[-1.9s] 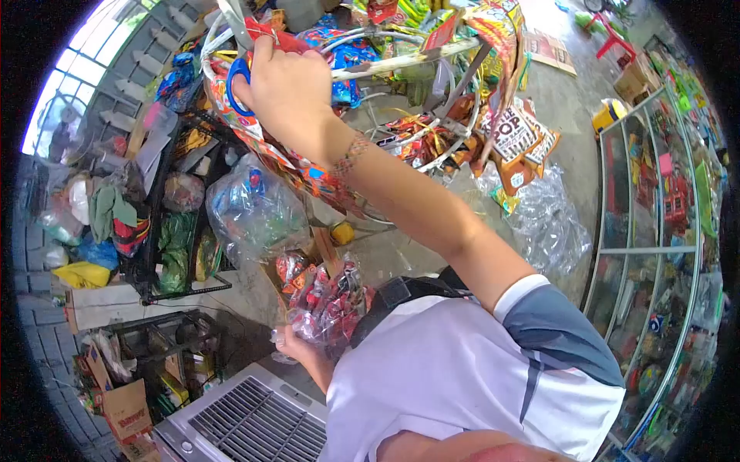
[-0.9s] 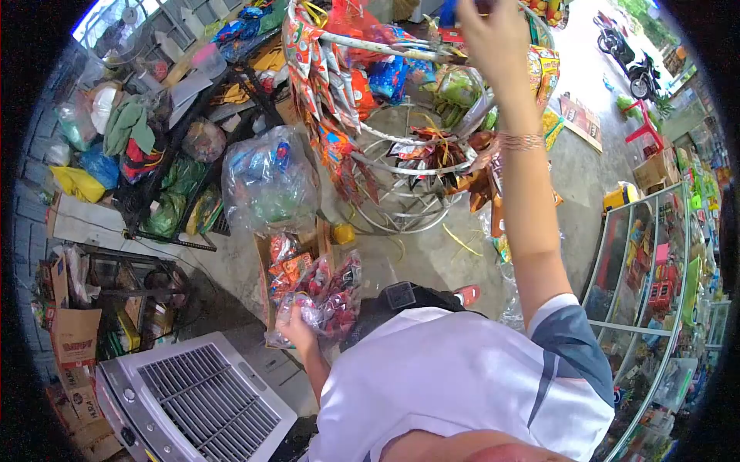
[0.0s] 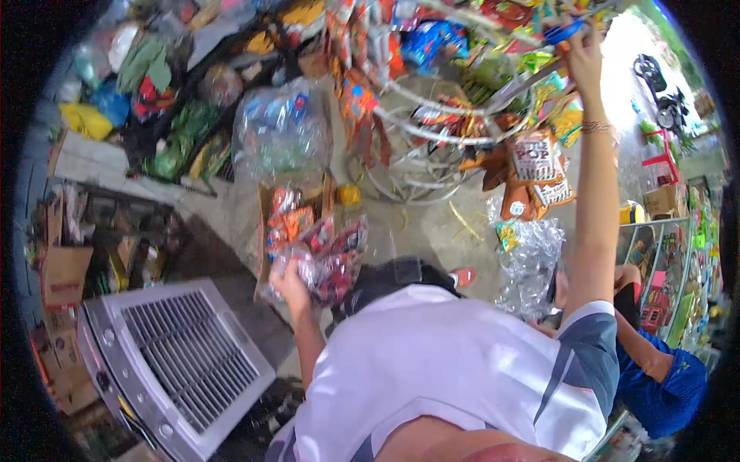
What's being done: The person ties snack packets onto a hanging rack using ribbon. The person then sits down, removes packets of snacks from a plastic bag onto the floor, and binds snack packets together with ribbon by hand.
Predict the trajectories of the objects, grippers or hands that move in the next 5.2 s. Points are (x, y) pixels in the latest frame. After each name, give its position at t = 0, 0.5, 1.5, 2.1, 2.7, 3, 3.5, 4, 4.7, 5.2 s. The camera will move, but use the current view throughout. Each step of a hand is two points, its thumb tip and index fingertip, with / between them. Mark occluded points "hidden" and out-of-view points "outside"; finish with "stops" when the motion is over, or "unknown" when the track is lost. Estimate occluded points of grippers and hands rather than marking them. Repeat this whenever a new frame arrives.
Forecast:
blue-handled scissors: (572, 28) (553, 217) (480, 296) (452, 264) (410, 166) (412, 138) (485, 174) (495, 177) (498, 130) (505, 127)
clear plastic bag of red snack packets: (324, 263) (345, 254) (361, 242) (356, 234) (368, 239) stops
round white wire snack rack: (445, 87) (446, 105) stops
yellow ribbon: hidden hidden hidden hidden (459, 118) (459, 118) (459, 118) (470, 119) (471, 103) (460, 103)
left hand: (292, 259)/(291, 251) (315, 233)/(315, 236) (329, 236)/(329, 238) (347, 242)/(345, 241) (410, 158)/(408, 154) (412, 130)/(411, 135) (464, 118)/(462, 111) (467, 117)/(466, 113) (467, 106)/(460, 99) (460, 100)/(456, 100)
right hand: (571, 27)/(573, 21) (545, 202)/(543, 199) (477, 288)/(480, 280) (449, 263)/(450, 252) (418, 183)/(420, 164) (450, 163)/(454, 152) (484, 161)/(478, 158) (494, 169)/(498, 161) (510, 118)/(516, 111) (469, 110)/(466, 103)

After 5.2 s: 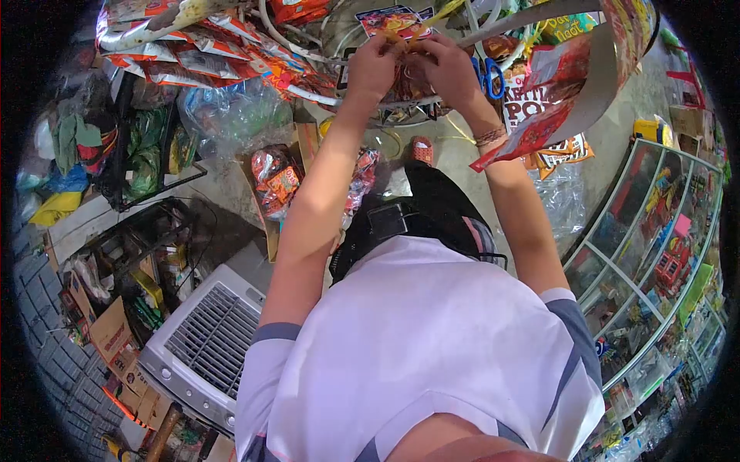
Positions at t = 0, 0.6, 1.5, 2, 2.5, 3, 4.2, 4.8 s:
yellow ribbon: (410, 38) (405, 45) (405, 46) (414, 54) (419, 57) (422, 57) (413, 45) (410, 51)
left hand: (402, 44)/(398, 42) (391, 52)/(387, 46) (397, 60)/(395, 56) (402, 61)/(399, 56) (399, 58)/(397, 53) (404, 62)/(400, 60) stops

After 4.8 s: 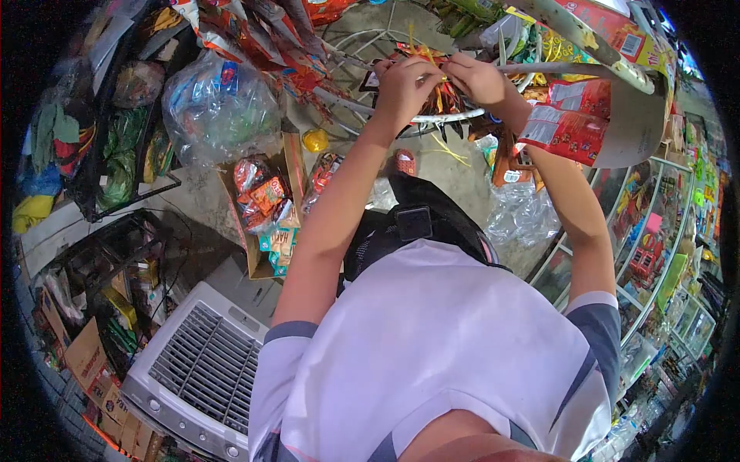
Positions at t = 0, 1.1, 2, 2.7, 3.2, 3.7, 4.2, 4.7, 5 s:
yellow ribbon: (439, 66) (444, 57) (444, 63) (452, 56) (448, 57) (447, 59) (452, 61) (446, 57) (453, 56)
right hand: (455, 80)/(443, 66) (451, 69)/(448, 63) (452, 75)/(455, 67) stops

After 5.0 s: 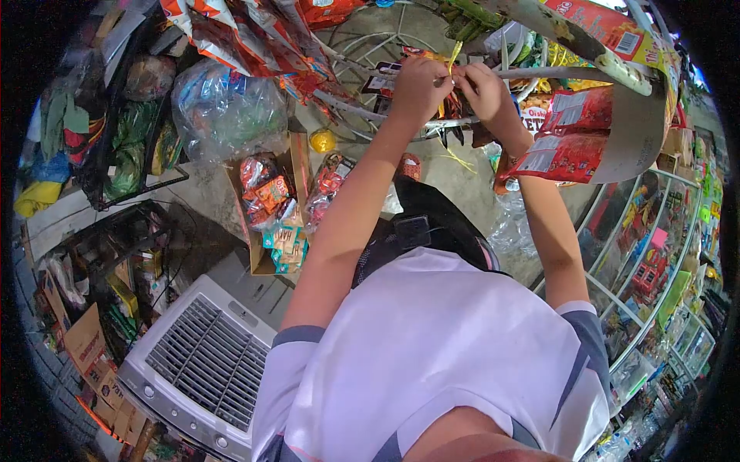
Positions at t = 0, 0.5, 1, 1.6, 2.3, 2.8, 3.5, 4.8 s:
blue-handled scissors: (508, 79) (508, 79) (508, 79) (508, 79) (507, 110) (504, 149) (493, 187) (502, 143)
yellow ribbon: (452, 62) (452, 65) (449, 66) (446, 76) (441, 81) (443, 81) (447, 79) (439, 70)
bunch of red and black snack packets: (449, 102) (449, 102) (449, 102) (449, 102) (437, 78) (434, 78) (438, 73) (436, 72)
left hand: (451, 83)/(445, 78) (451, 84)/(443, 79) (450, 84)/(440, 81) (438, 76)/(429, 69) (436, 114)/(440, 95) (427, 111)/(434, 93) (446, 101)/(439, 96) (430, 73)/(426, 73)
right hand: (460, 80)/(458, 72) (461, 81)/(457, 73) (457, 81)/(457, 72) (465, 100)/(465, 91) (495, 119)/(513, 108) (499, 177)/(505, 147) (489, 193)/(491, 172) (497, 165)/(501, 144)

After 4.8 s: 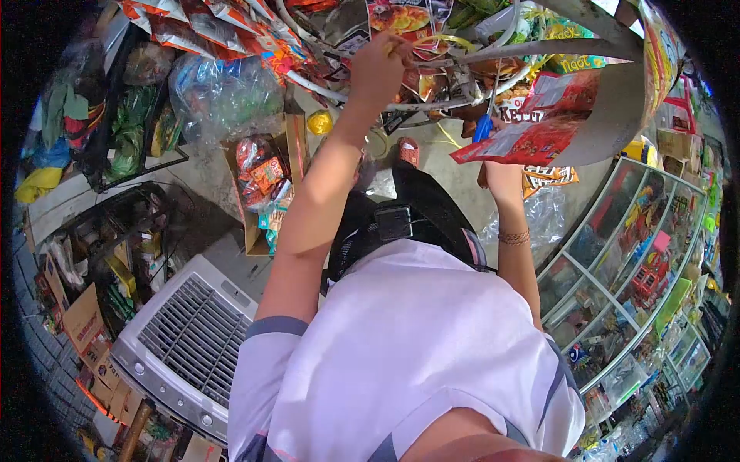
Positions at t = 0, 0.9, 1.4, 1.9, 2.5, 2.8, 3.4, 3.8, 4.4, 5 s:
blue-handled scissors: (484, 121) (468, 84) stops
yellow ribbon: (419, 46) (356, 32) (372, 47) (367, 42) (368, 42) (377, 40) (387, 46) (386, 44) (386, 47) (390, 52)
bunch of red and black snack packets: (414, 49) (381, 61) (362, 76) (358, 81) (358, 88) (365, 86) (370, 96) stops
left hand: (408, 49)/(405, 50) (367, 33)/(366, 38) (361, 38)/(362, 36) (356, 49)/(358, 54) (360, 50)/(358, 51) (365, 51)/(362, 53) (375, 57)/(367, 54) (377, 57)/(370, 60) stops
right hand: (482, 146)/(489, 125) (465, 122)/(462, 113) (383, 51)/(379, 45) (386, 52)/(382, 44) (377, 53)/(376, 42) (389, 53)/(387, 43) (396, 53)/(397, 52) (397, 51)/(394, 51) (393, 55)/(396, 48) (402, 54)/(397, 49)

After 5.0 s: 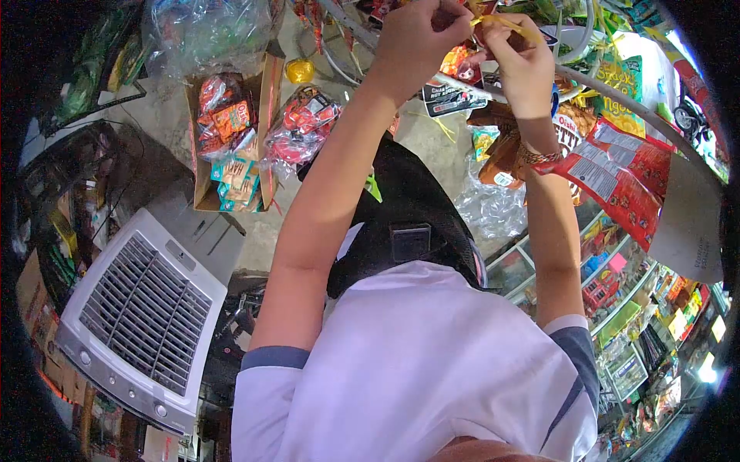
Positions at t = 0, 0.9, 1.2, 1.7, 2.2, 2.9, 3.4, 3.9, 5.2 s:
left hand: (471, 19)/(454, 20) (476, 22)/(470, 22) (479, 24)/(471, 17) (476, 23)/(466, 17) (481, 26)/(464, 15) (479, 28)/(471, 20) (481, 27)/(467, 19) (480, 25)/(474, 24) (445, 0)/(456, 9)
right hand: (493, 29)/(485, 21) (487, 31)/(489, 23) (490, 34)/(490, 23) (484, 31)/(491, 16) (482, 37)/(490, 25) (485, 35)/(490, 29) (486, 43)/(491, 27) (496, 45)/(486, 24) (477, 31)/(473, 13)

